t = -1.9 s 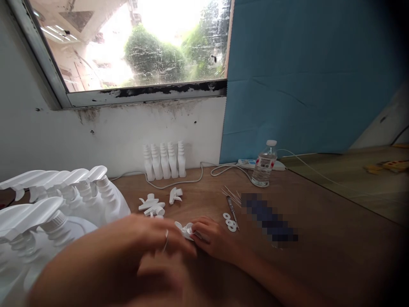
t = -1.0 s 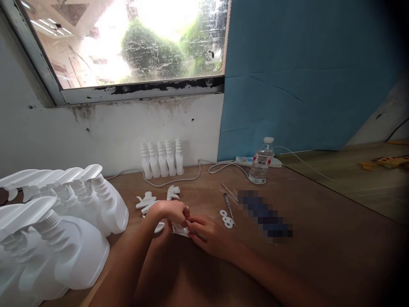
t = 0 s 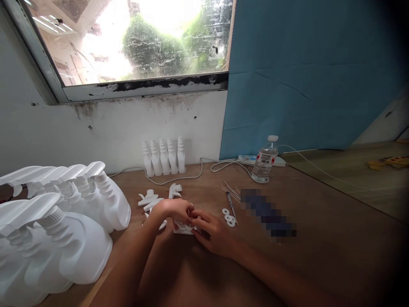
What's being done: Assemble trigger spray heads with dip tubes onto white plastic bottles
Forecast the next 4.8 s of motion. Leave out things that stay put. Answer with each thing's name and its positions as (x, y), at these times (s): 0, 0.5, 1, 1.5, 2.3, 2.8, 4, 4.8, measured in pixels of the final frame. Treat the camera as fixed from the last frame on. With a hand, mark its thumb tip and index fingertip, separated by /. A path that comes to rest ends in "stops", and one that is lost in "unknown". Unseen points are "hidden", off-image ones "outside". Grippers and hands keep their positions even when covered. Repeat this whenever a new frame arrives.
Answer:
white trigger spray head: (183, 228) (199, 213) (200, 214) (199, 215) (198, 213) (200, 215) (200, 214) (196, 201)
thin translucent dip tube: hidden hidden hidden (236, 183) (213, 259) (225, 184) (201, 177) (243, 248)
left hand: (187, 225)/(190, 220) (204, 217)/(201, 211) (205, 222)/(200, 215) (205, 221)/(200, 215) (203, 219)/(200, 214) (205, 223)/(202, 216) (206, 220)/(204, 214) (194, 202)/(203, 198)
right hand: (196, 230)/(189, 226) (205, 214)/(201, 206) (240, 196)/(238, 198) (233, 184)/(231, 183) (210, 217)/(204, 218) (209, 202)/(209, 203) (202, 205)/(202, 212) (211, 200)/(202, 210)

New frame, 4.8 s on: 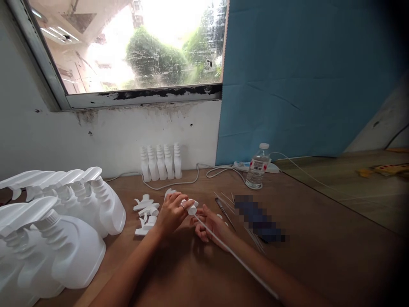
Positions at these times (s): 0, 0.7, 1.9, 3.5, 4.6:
white trigger spray head: (189, 206) hidden (205, 201) (250, 131) (178, 173)
thin translucent dip tube: (231, 252) (171, 218) (200, 251) (212, 160) hidden
white plastic bottle: (178, 161) (178, 161) (179, 161) (188, 179) (179, 205)
left hand: (187, 207)/(195, 203) (195, 190)/(200, 193) (180, 165)/(182, 153) (171, 194)/(181, 198) (171, 177)/(169, 158)
right hand: (202, 205)/(194, 215) (204, 206)/(199, 207) (209, 197)/(202, 205) (233, 141)/(240, 132) (172, 182)/(175, 171)

